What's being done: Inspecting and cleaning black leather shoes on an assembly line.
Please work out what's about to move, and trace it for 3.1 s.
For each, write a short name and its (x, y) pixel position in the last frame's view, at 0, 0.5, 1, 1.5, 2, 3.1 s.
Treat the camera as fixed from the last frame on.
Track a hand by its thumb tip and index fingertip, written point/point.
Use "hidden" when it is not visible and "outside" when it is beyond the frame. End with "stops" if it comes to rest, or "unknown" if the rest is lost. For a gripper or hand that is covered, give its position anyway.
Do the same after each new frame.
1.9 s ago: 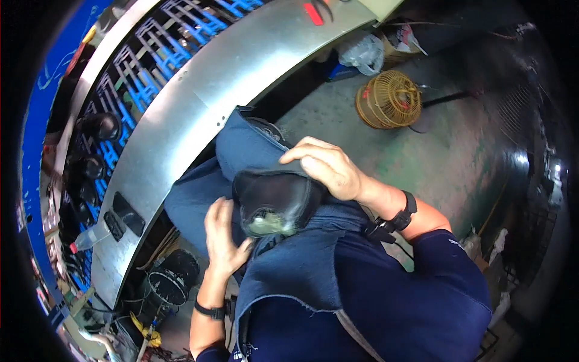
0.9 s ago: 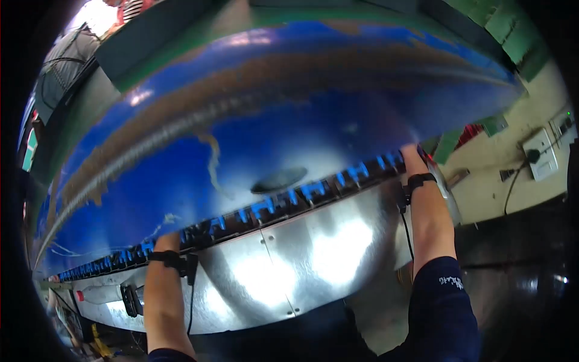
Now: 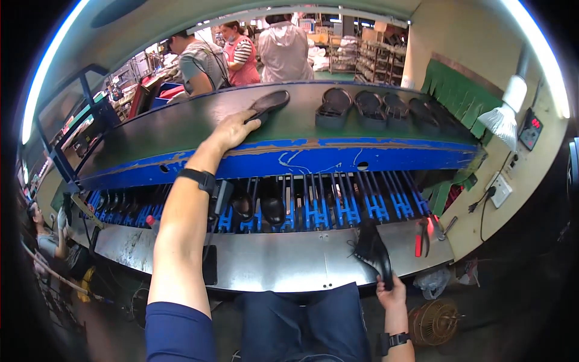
black leather shoe: (374, 253) (380, 257) (342, 344) (341, 333) (299, 361) (306, 360)
black rubber sole: (266, 106) (258, 322) (269, 321) (250, 328) (273, 336) (280, 337)
left hand: (256, 123)/(251, 112) (291, 359)/(275, 342) (249, 285)/(251, 281) (201, 291)/(239, 290) (253, 329)/(291, 326) (295, 361)/(285, 325)
right hand: (398, 271)/(389, 269) (397, 263)/(406, 245) (361, 311)/(352, 299) (361, 322)/(335, 324) (322, 358)/(299, 351) (323, 356)/(308, 357)

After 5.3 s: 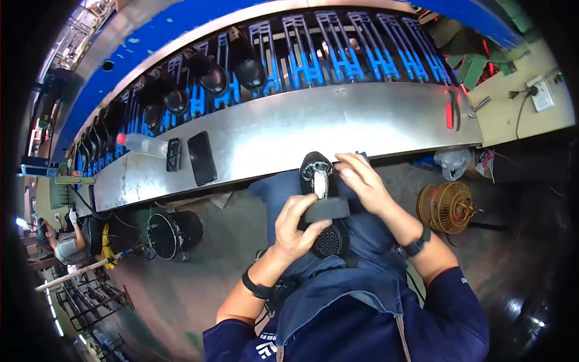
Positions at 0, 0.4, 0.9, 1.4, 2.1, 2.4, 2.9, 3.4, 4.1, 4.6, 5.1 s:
black leather shoe: (318, 176) (325, 142) (331, 199) (379, 247) (394, 239) (401, 222) (375, 147) (277, 69) (274, 57) stops
black rubber sole: (327, 224) (328, 195) (333, 212) (334, 232) (374, 244) (383, 240) (369, 189) hidden hidden hidden hidden
black leather shoe: hidden hidden hidden hidden hidden hidden hidden hidden (427, 61) (386, 94) (375, 94)
left hand: (326, 218)/(315, 190) (326, 184)/(314, 166) (331, 208)/(304, 178) (340, 243)/(333, 178) (333, 231)/(340, 237) (359, 247)/(362, 207) (357, 157)/(339, 143) (271, 73)/(250, 64) (325, 109)/(315, 91) (424, 24)/(446, 12) outside
right hand: (342, 176)/(339, 156) (331, 186)/(338, 163) (318, 162)/(313, 172) (395, 146)/(378, 144) (433, 215)/(419, 198) (415, 192)/(399, 195) (417, 130)/(397, 129) (436, 62)/(436, 63) (421, 64)/(429, 59) (397, 137)/(414, 122) (392, 131)/(407, 115)

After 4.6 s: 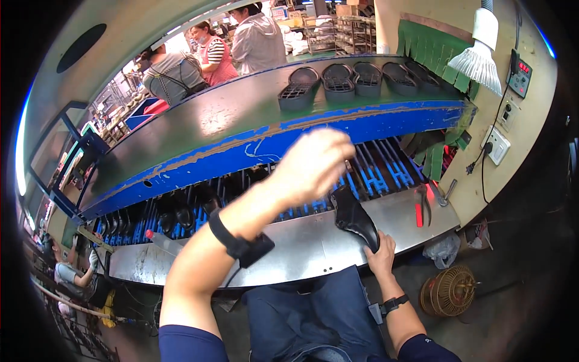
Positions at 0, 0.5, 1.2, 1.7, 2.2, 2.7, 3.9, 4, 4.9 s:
black leather shoe: (354, 214) (344, 216) (352, 319) (327, 325) (328, 327) (303, 352) (304, 359) (304, 358) (298, 354)
black rubber sole: (299, 88) (281, 93) (270, 323) (265, 315) (269, 323) (284, 319) (273, 343) (271, 343) (269, 337)
left hand: (339, 167)/(352, 150) (282, 107)/(271, 101) (275, 337)/(275, 337) (232, 278)/(236, 276) (217, 287)/(248, 277) (236, 306)/(286, 304) (249, 338)/(292, 321) (247, 340)/(290, 323) (247, 335)/(290, 318)
right hand: (368, 248)/(382, 231) (363, 244)/(373, 227) (346, 288)/(354, 264) (338, 317)/(326, 309) (347, 329)/(332, 326) (321, 345)/(320, 350) (324, 355)/(308, 341) (324, 354)/(307, 341) (324, 345)/(308, 335)

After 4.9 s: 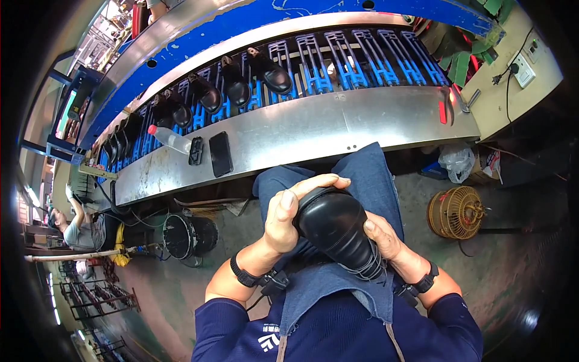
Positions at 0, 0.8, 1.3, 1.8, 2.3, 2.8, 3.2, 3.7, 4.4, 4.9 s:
black leather shoe: (339, 231) (345, 235) (359, 226) (381, 217) (359, 196) (306, 219) (307, 229) (308, 234) (313, 234) (290, 175)
black rubber sole: (312, 199) (317, 206) (332, 201) (360, 191) (329, 174) (323, 178) (319, 202) (321, 215) (319, 208) (316, 242)
left hand: (286, 194)/(335, 176) (316, 221)/(325, 183) (353, 226)/(344, 182) (370, 221)/(369, 159) (368, 219)/(337, 146) (285, 187)/(307, 172) (289, 185)/(281, 153) (274, 193)/(279, 166) (275, 182)/(307, 174) (285, 182)/(293, 175)
right hand: (366, 221)/(342, 214) (366, 222)/(344, 220) (377, 218)/(349, 215) (377, 202)/(356, 192) (378, 187)/(350, 184) (351, 228)/(353, 205) (303, 191)/(304, 155) (311, 181)/(300, 164) (343, 252)/(340, 218) (307, 206)/(303, 162)

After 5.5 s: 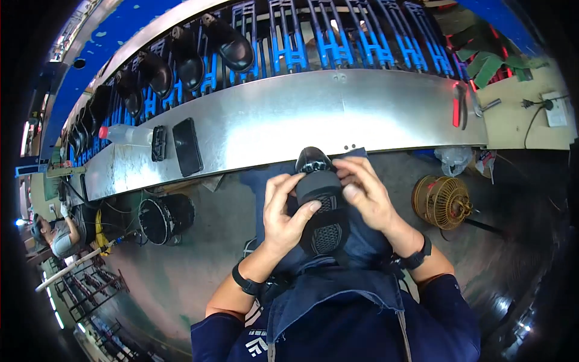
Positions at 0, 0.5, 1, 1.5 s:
black leather shoe: (315, 170) (323, 158) (312, 220) (271, 190)
black rubber sole: (322, 213) (320, 178) (318, 243) (275, 128)
left hand: (318, 203)/(300, 177) (309, 175)/(300, 151) (289, 212)/(304, 169) (236, 192)/(260, 172)
right hand: (339, 193)/(337, 163) (330, 177)/(338, 145) (316, 212)/(302, 202) (284, 196)/(302, 128)

